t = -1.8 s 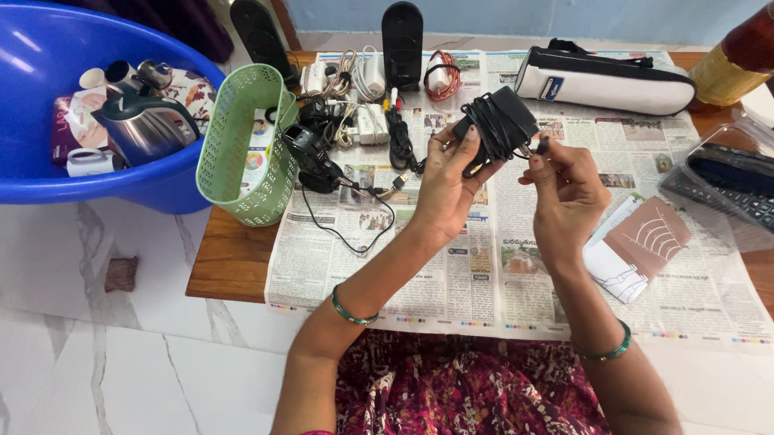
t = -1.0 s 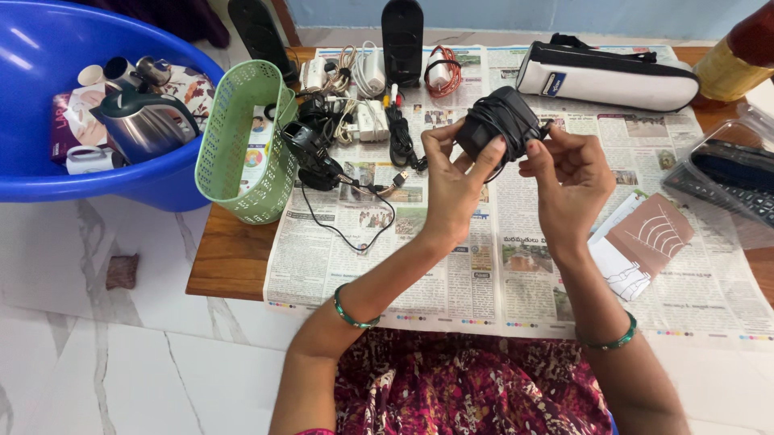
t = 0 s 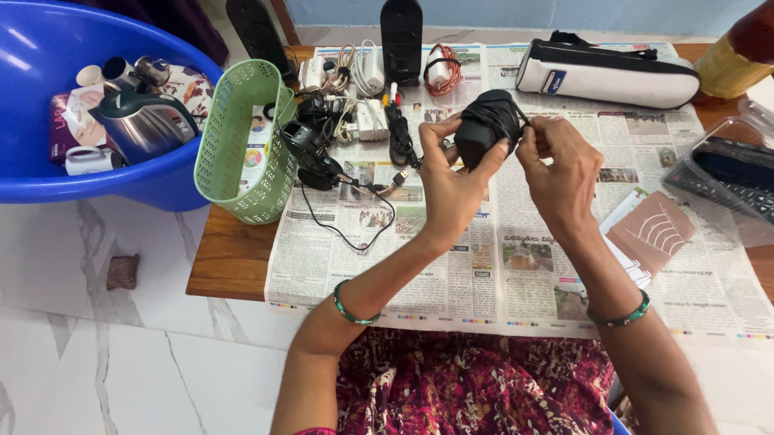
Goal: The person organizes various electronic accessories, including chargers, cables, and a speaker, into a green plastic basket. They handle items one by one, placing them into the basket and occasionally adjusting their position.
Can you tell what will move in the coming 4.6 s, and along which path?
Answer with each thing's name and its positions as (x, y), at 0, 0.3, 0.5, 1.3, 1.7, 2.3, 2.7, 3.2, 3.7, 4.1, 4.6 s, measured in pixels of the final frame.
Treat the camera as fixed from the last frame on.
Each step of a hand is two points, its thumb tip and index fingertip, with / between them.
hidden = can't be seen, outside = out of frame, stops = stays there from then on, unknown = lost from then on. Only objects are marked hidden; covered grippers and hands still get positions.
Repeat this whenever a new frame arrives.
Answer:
black power adapter with wrapped cord: (489, 127) (487, 131) (489, 130) (479, 134) (481, 135) (474, 133) (476, 161) (467, 194) (506, 189) (543, 193) (535, 198)
green plastic basket: (247, 143) (247, 143) (247, 143) (247, 143) (247, 143) (247, 143) (247, 143) (247, 143) (240, 137) (333, 122) (507, 165)
white paper liner with colorful pictures: (254, 155) (254, 155) (254, 155) (254, 155) (254, 155) (254, 155) (254, 155) (254, 155) (242, 152) (329, 135) hidden
yellow hair band: hidden hidden hidden hidden hidden hidden hidden (245, 156) (244, 148) (311, 165) hidden
black hair band: (270, 111) (270, 111) (270, 111) (270, 111) (270, 111) (270, 111) (270, 111) (270, 111) (255, 100) (357, 101) hidden
left hand: (503, 146)/(462, 129) (486, 134)/(458, 121) (481, 134)/(461, 124) (478, 137)/(457, 105) (469, 135)/(461, 111) (458, 128)/(462, 106) (446, 129)/(475, 122) (331, 173)/(266, 146) (260, 212)/(233, 211) (300, 230)/(266, 226) (401, 199)/(437, 234)
right hand: (527, 131)/(531, 124) (537, 134)/(534, 136) (549, 127)/(533, 136) (525, 151)/(513, 128) (528, 156)/(521, 138) (514, 167)/(503, 146) (513, 160)/(500, 134) (501, 186)/(492, 164) (539, 189)/(538, 170) (572, 167)/(576, 164) (616, 107)/(564, 116)

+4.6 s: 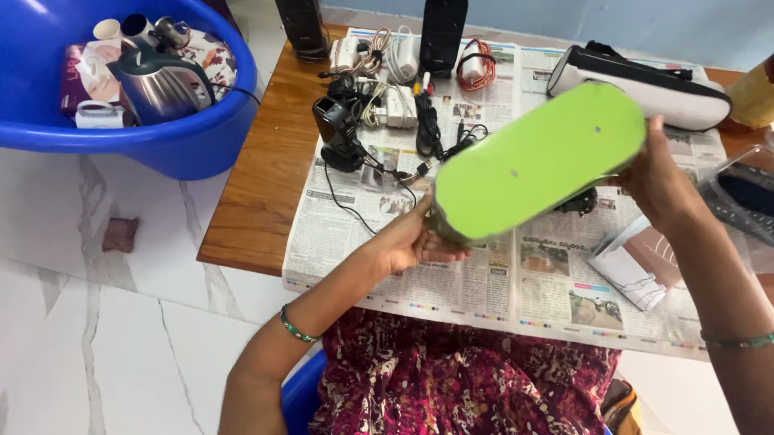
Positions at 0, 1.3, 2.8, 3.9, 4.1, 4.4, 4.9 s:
green plastic basket: (538, 163) (493, 169) (488, 169) (472, 157) (480, 157) (498, 114) (488, 125)
white paper liner with colorful pictures: hidden (468, 166) (469, 169) (614, 138) (663, 190) (653, 252) (601, 271)
left hand: (431, 185)/(459, 225) (414, 216)/(404, 210) (420, 214)/(415, 208) (438, 224)/(416, 206) (433, 210)/(419, 210) (417, 167)/(402, 181) (421, 157)/(414, 160)
right hand: (659, 113)/(599, 120) (510, 188)/(505, 178) (518, 136)/(528, 132) (657, 203)/(672, 192) (673, 245)/(687, 238) (684, 246)/(700, 243) (698, 169)/(686, 157)

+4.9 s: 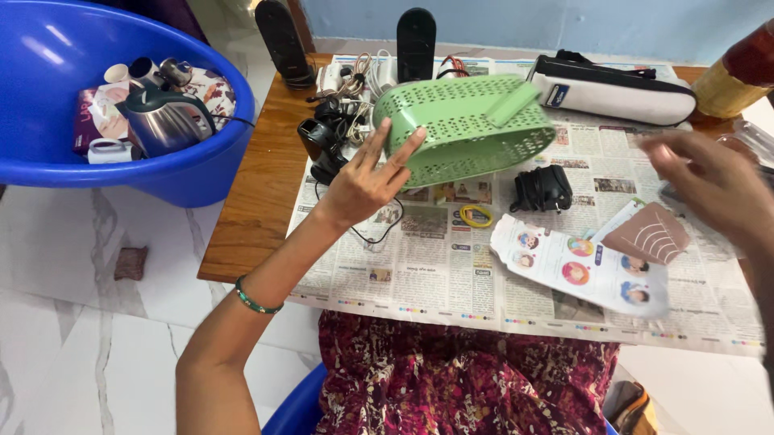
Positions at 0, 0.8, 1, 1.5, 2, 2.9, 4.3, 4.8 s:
green plastic basket: (464, 129) (507, 88) (474, 130) (453, 191) (458, 230) (479, 216) stops
white paper liner with colorful pictures: (580, 263) (580, 263) (580, 263) (620, 257) (459, 187) (470, 232) (456, 230) (458, 228)
left hand: (400, 164)/(393, 167) (388, 108)/(387, 122) (361, 168)/(351, 164) (374, 228)/(354, 215) (397, 255)/(384, 190) (446, 296)/(409, 263) (392, 295)/(404, 259) (404, 297)/(411, 265)
right hand: (661, 158)/(653, 147) (629, 59)/(573, 68) (604, 159)/(621, 110) (600, 236)/(600, 217) (482, 211)/(455, 198) (519, 231)/(523, 229) (517, 257)/(508, 250) (509, 241)/(484, 224)

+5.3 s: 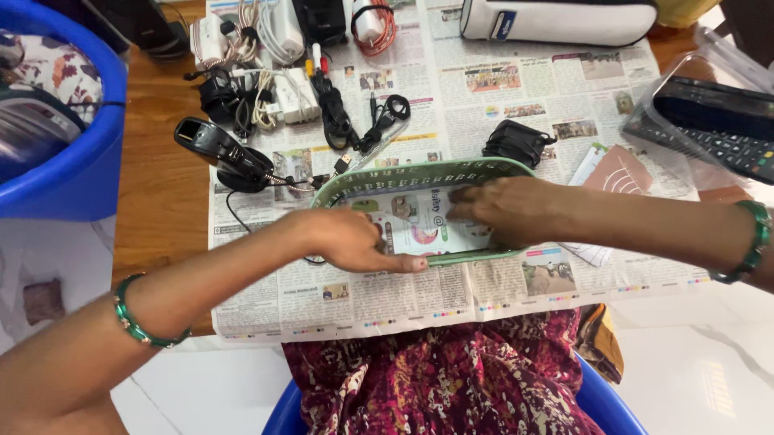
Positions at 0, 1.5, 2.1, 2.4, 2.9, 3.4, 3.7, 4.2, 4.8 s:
white paper liner with colorful pictures: (417, 221) (453, 251) hidden hidden hidden hidden hidden hidden hidden
brown and white paper liner: (608, 187) (679, 136) (447, 222) (437, 222) (434, 223) (430, 237) (432, 227) (434, 224) (544, 184)
left hand: (413, 272)/(350, 262) (531, 176)/(538, 149) (352, 261)/(347, 259) (359, 245)/(350, 246) (361, 240)/(370, 237) (401, 230)/(405, 218) (372, 246)/(373, 241) (367, 261)/(359, 251) (386, 274)/(350, 133)
right hand: (479, 238)/(443, 211) (712, 166)/(715, 145) (570, 198)/(539, 194) (522, 206)/(515, 200) (504, 211)/(507, 210) (468, 217)/(434, 197) (489, 222)/(478, 216) (500, 245)/(493, 238) (571, 156)/(556, 108)

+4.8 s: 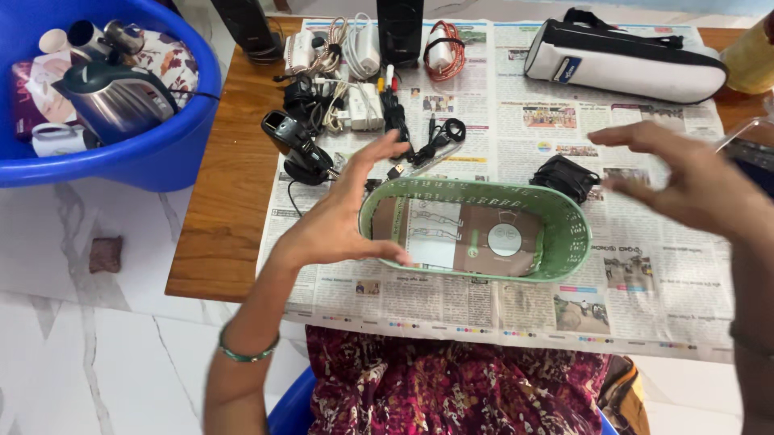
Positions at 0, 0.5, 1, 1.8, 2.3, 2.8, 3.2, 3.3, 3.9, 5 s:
black power adapter with wrapped cord: (565, 178) (565, 184) (460, 222) (414, 237) (541, 126) stops
green plastic basket: (474, 230) (477, 227) (471, 234) (478, 232) (488, 234) (584, 196) (570, 184) stops
black AV cable with colored plugs: (393, 111) (393, 111) (393, 111) (393, 111) (393, 111) (393, 111) (395, 101) (394, 97) (543, 117) (553, 230)
left hand: (408, 267)/(396, 140) (400, 277)/(392, 179) (410, 286)/(398, 189) (413, 285)/(396, 189) (426, 283)/(410, 190) (445, 177)/(425, 119) (413, 136)/(396, 119) (410, 137)/(396, 119) (525, 165)/(506, 153) (528, 228)/(522, 131)
right hand: (601, 191)/(592, 144) (558, 221)/(542, 169) (470, 273)/(459, 192) (442, 267)/(443, 218) (475, 206)/(473, 172) (601, 155)/(610, 153) (605, 170)/(620, 171) (604, 170)/(621, 168) (591, 138)/(576, 122) (537, 216)/(557, 215)

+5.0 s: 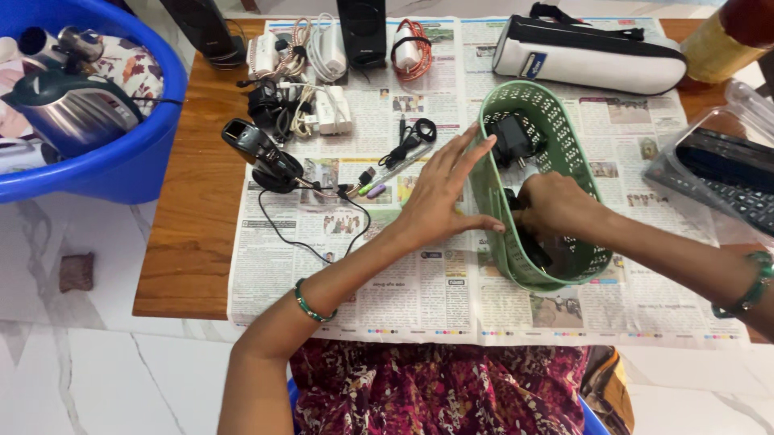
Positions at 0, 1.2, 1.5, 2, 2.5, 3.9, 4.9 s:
thin black bundled cable: hidden (410, 138) (411, 91) (459, 126) (456, 142) (430, 203) (528, 182)
left hand: (502, 233)/(491, 137) (405, 158)/(394, 150) (400, 117)/(407, 112) (435, 152)/(450, 143) (429, 155)/(429, 139) (425, 214)/(434, 185) (510, 264)/(502, 157)
right hand: (512, 218)/(531, 216) (436, 179)/(432, 150) (458, 128)/(455, 104) (487, 104)/(477, 95) (505, 84)/(480, 102) (519, 180)/(515, 170) (537, 196)/(543, 180)

